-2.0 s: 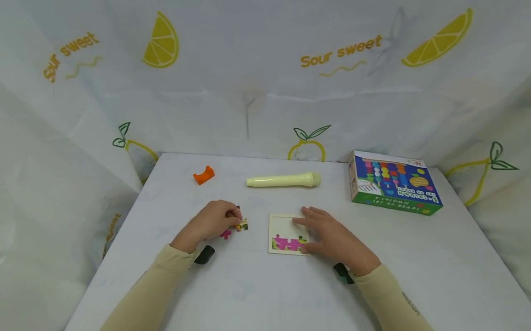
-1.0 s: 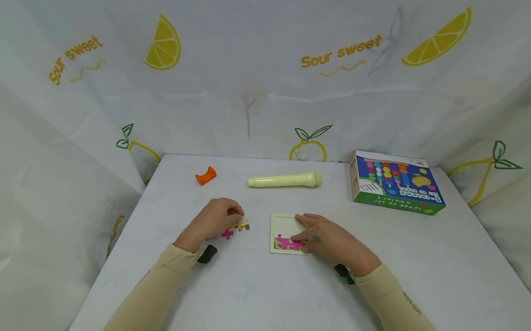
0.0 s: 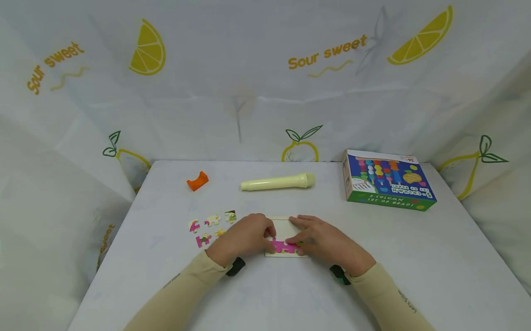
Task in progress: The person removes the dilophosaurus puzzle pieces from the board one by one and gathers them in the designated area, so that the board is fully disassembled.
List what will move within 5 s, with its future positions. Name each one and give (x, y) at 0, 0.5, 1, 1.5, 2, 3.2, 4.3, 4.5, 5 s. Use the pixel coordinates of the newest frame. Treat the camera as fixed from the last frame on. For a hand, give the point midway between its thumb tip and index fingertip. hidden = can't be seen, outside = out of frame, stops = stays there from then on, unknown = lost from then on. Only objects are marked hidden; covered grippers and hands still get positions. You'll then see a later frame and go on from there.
pink puzzle piece with green edge: (277, 246) (277, 246) (277, 245) (277, 244) (277, 247) (208, 257) stops
left hand: (280, 246) (281, 248) (281, 247) (282, 245) (283, 240) (215, 252) (288, 247) (288, 250) (290, 251)

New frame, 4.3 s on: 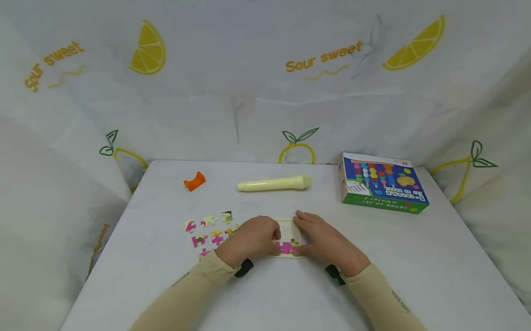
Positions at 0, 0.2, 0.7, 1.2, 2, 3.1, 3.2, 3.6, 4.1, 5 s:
mostly pink puzzle piece: (285, 247) (286, 248) (287, 248) (286, 248) (286, 247) (276, 241) (267, 239) (226, 240) (225, 250) hidden
left hand: (284, 248) (284, 251) (286, 252) (285, 251) (286, 247) (278, 239) (269, 236) (230, 239) (228, 249) (269, 240)

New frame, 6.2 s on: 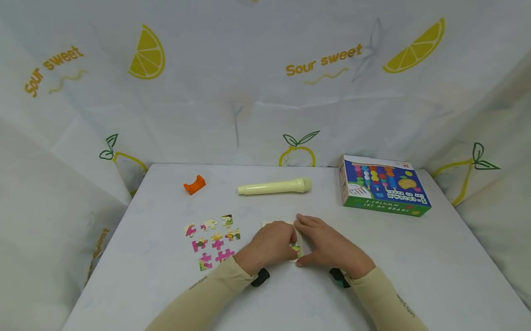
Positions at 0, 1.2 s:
green and pink corner puzzle piece: (296, 249) (275, 248)
left hand: (300, 253) (281, 240)

